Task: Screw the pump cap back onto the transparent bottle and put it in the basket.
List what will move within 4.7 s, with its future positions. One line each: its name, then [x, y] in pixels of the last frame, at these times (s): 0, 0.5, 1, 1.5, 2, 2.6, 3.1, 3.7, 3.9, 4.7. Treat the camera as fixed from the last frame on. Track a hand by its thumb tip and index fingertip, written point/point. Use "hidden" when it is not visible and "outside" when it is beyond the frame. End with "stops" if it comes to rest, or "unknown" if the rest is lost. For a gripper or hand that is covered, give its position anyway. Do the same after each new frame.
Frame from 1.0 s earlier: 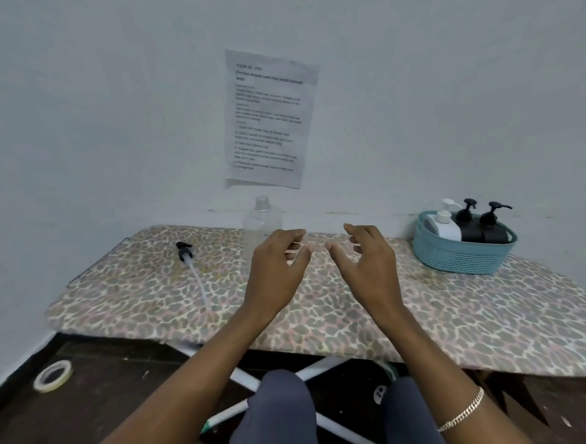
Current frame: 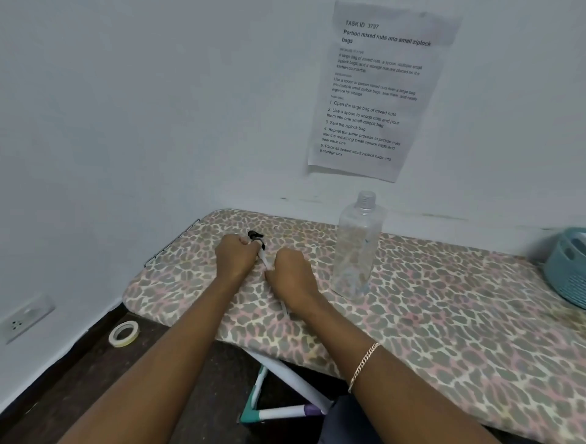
black pump cap with tube: [258, 244] [265, 232] [318, 95] [424, 20] [392, 73] [379, 130] [379, 171] [370, 192] stops
left hand: [255, 245]/[250, 259] [266, 231]/[258, 239] [322, 105]/[312, 132] [356, 133]/[347, 136] [356, 162]/[343, 160] [377, 214]/[358, 190] [374, 211]/[355, 193] [381, 233]/[354, 196] stops
right hand: [270, 267]/[277, 268] [283, 268]/[281, 272] [326, 169]/[335, 182] [392, 114]/[392, 119] [372, 149]/[373, 151] [366, 190]/[366, 190] [365, 181]/[370, 163] [370, 194]/[360, 186] [361, 198]/[361, 187] [361, 206]/[359, 188]

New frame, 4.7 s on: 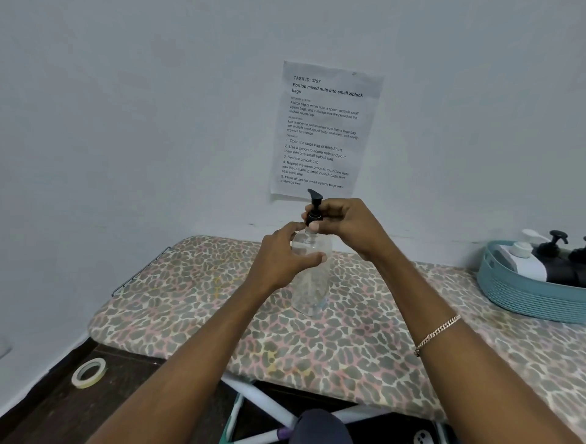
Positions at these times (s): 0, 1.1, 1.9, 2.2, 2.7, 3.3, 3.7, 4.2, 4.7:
black pump cap with tube: [314, 217] [313, 219] [312, 219] [313, 220] [313, 219] [314, 219] [315, 219] [302, 216] [374, 201]
transparent plastic bottle: [311, 272] [311, 272] [310, 271] [311, 271] [309, 271] [311, 271] [311, 272] [306, 268] [365, 257]
left hand: [328, 253]/[308, 224] [327, 253]/[308, 225] [323, 252]/[309, 224] [325, 252]/[308, 222] [324, 253]/[309, 227] [325, 253]/[309, 222] [326, 252]/[309, 222] [313, 276]/[296, 256] [353, 257]/[352, 232]
right hand: [312, 230]/[310, 215] [317, 232]/[307, 213] [304, 232]/[311, 214] [313, 229]/[308, 211] [302, 228]/[306, 215] [308, 229]/[309, 215] [308, 230]/[308, 213] [323, 279]/[323, 245] [373, 281]/[378, 249]

